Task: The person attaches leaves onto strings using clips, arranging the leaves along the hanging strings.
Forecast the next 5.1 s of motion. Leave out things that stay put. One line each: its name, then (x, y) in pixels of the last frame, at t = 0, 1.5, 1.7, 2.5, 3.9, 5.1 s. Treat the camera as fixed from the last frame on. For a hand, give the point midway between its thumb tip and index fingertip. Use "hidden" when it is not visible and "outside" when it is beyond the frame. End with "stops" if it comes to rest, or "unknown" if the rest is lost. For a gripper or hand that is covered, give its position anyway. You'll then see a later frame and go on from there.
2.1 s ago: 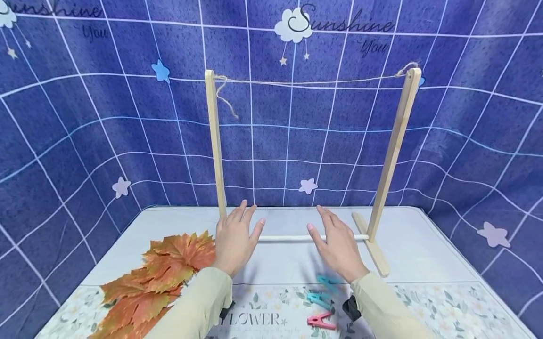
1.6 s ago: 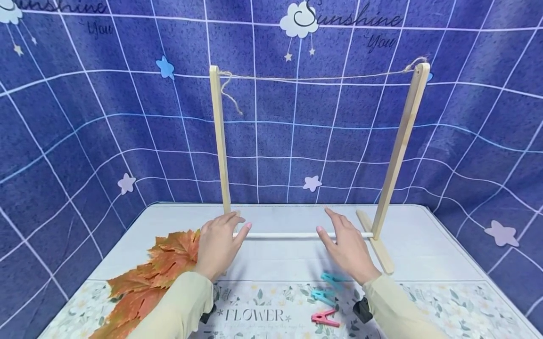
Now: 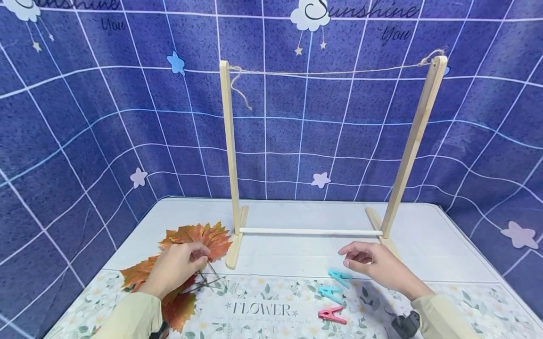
orange maple leaf: (199, 239) (199, 239) (199, 239) (205, 238) (216, 233) (244, 247)
gray clothespin: hidden hidden hidden hidden (348, 309) (337, 274)
left hand: (203, 258) (211, 276) (210, 277) (212, 275) (219, 247) (248, 216)
right hand: (336, 258) (338, 308) (342, 314) (351, 332) (346, 305) (331, 269)

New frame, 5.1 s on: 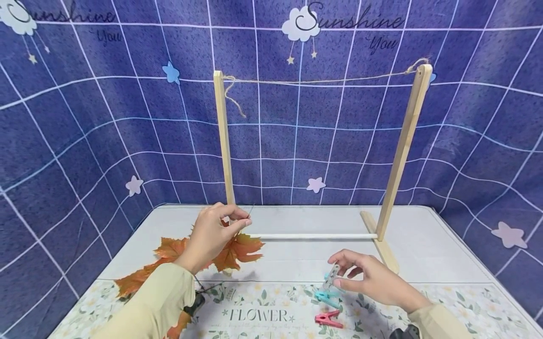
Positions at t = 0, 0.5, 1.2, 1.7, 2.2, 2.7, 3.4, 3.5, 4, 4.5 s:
orange maple leaf: (235, 249) (245, 245) (260, 235) (265, 213) (268, 194) (273, 176) (276, 159) (275, 159) (277, 157) (278, 155)
gray clothespin: (332, 277) (327, 261) (321, 239) (317, 193) (311, 158) (297, 107) (273, 68) stops
left hand: (244, 221) (254, 212) (262, 197) (264, 171) (266, 146) (268, 125) (269, 109) stops
right hand: (326, 272) (326, 258) (320, 235) (313, 190) (309, 153) (292, 102) (268, 64) stops

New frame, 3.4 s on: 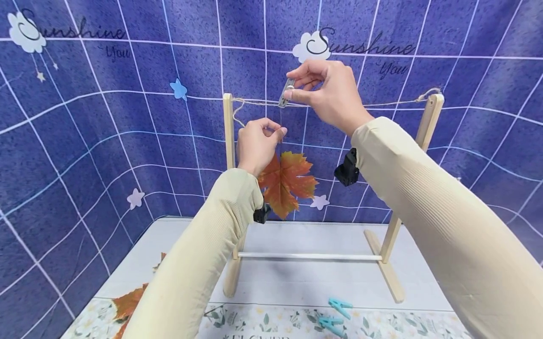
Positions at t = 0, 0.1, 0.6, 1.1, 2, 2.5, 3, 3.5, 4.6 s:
gray clothespin: (287, 93) (286, 92) (282, 95) (284, 94) (283, 101) (284, 112) stops
left hand: (279, 129) (277, 129) (277, 126) (277, 125) (277, 127) (274, 128) (268, 132) (261, 143) (226, 213)
right hand: (280, 88) (280, 87) (276, 88) (279, 87) (277, 90) (284, 89) (295, 95) (318, 113) (348, 204)

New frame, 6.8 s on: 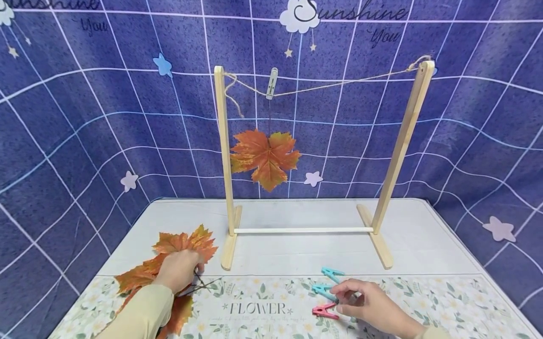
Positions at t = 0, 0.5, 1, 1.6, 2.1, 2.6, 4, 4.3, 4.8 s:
orange maple leaf: (187, 245) (187, 245) (187, 244) (186, 239) (185, 257) (194, 251) (260, 234) (271, 234) (296, 229)
red clothespin: (325, 311) (324, 311) (324, 311) (330, 300) (332, 299) (333, 288) (344, 233) (344, 224) (345, 210)
left hand: (189, 273) (193, 275) (195, 268) (197, 248) (199, 236) (209, 224) (256, 200) (269, 197) (286, 192)
right hand: (328, 300) (324, 313) (323, 316) (325, 296) (326, 297) (324, 283) (338, 231) (338, 221) (337, 207)

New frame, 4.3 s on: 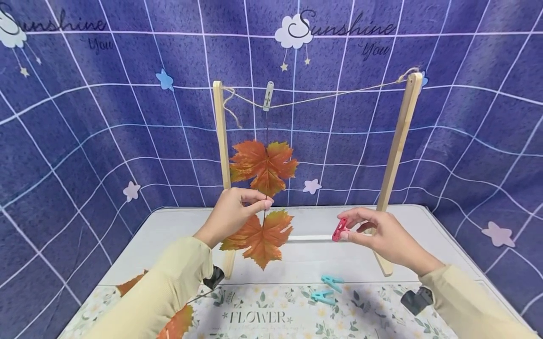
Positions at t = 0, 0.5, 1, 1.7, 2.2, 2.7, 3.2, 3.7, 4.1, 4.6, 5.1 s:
orange maple leaf: (262, 236) (286, 233) (300, 229) (307, 219) (305, 207) (305, 185) (305, 173) (302, 170) stops
red clothespin: (339, 230) (340, 215) (340, 193) (335, 162) (326, 129) (316, 99) (306, 88) (305, 92) (305, 93) (303, 96) (305, 97)
left hand: (267, 204) (283, 199) (292, 194) (301, 183) (303, 170) (301, 148) (300, 135) stops
right hand: (334, 227) (333, 213) (335, 189) (328, 157) (316, 127) (307, 97) (298, 83) (298, 87) stops

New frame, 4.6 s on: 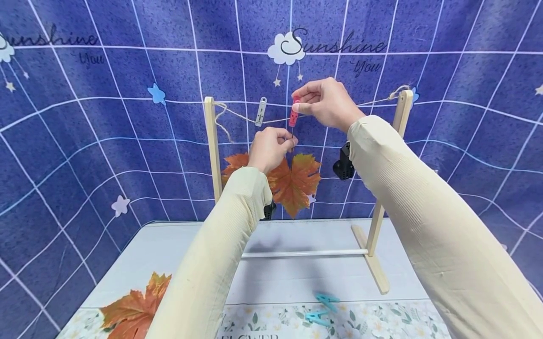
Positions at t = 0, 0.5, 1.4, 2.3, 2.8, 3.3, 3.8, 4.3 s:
orange maple leaf: (294, 182) (295, 183) (298, 260) stops
red clothespin: (294, 113) (295, 114) (297, 127) (297, 127) (297, 127) (296, 130) stops
left hand: (290, 142) (293, 144) (291, 151) (293, 156) (298, 176) (304, 207) (309, 268) (314, 292)
right hand: (287, 104) (289, 104) (299, 112) (299, 112) (300, 134) (292, 138) (290, 137) (290, 141)

